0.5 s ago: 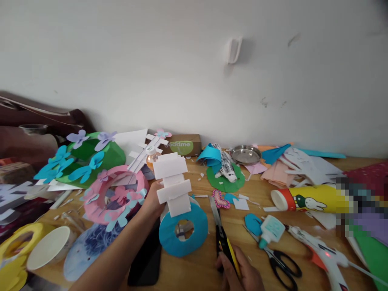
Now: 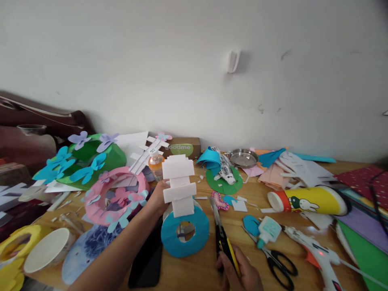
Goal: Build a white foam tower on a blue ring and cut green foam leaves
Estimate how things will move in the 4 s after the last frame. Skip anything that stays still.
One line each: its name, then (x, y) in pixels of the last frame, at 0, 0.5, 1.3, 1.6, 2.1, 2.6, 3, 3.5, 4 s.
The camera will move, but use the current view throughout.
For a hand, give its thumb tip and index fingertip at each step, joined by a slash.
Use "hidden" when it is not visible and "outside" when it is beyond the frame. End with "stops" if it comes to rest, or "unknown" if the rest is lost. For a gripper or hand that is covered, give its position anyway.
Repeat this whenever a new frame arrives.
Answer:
white foam tower on blue ring: (182, 207) (185, 206) (192, 214) (196, 211) (186, 198) (189, 193) (190, 195) (192, 200) (196, 200)
white foam crossbar strip: (180, 192) (182, 189) (170, 228) (170, 228) (170, 228) (174, 235) (202, 231) (187, 187) (193, 188)
left hand: (186, 188)/(183, 186) (188, 187)/(188, 183) (171, 199)/(182, 185) (178, 205)/(178, 184) (179, 195)/(177, 187) (181, 180)/(183, 172) (176, 181)/(186, 177) (187, 192)/(185, 179) (192, 191)/(194, 182)

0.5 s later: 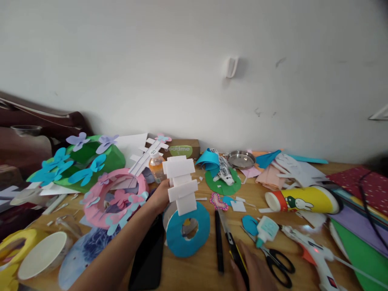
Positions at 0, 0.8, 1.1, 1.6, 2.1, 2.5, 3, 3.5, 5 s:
white foam tower on blue ring: (186, 207) (193, 214) (197, 211) (187, 199) (190, 194) (191, 195) (193, 200) (197, 200) (202, 232)
white foam crossbar strip: (183, 190) (172, 228) (172, 228) (172, 228) (175, 236) (204, 230) (188, 188) (195, 189) (197, 202)
left hand: (188, 188)/(189, 184) (173, 199)/(183, 186) (179, 206)/(179, 185) (180, 196)/(178, 189) (182, 181)/(184, 173) (178, 182)/(187, 178) (189, 193)/(186, 180) (193, 191)/(195, 183) (191, 205)/(194, 200)
right hand: (235, 260)/(238, 239) (202, 212)/(203, 196) (206, 204)/(200, 194) (229, 215)/(232, 199) (182, 257)/(175, 246) (221, 220)/(211, 210) (203, 186)/(203, 178) (202, 189)/(203, 181) (219, 206)/(213, 195)

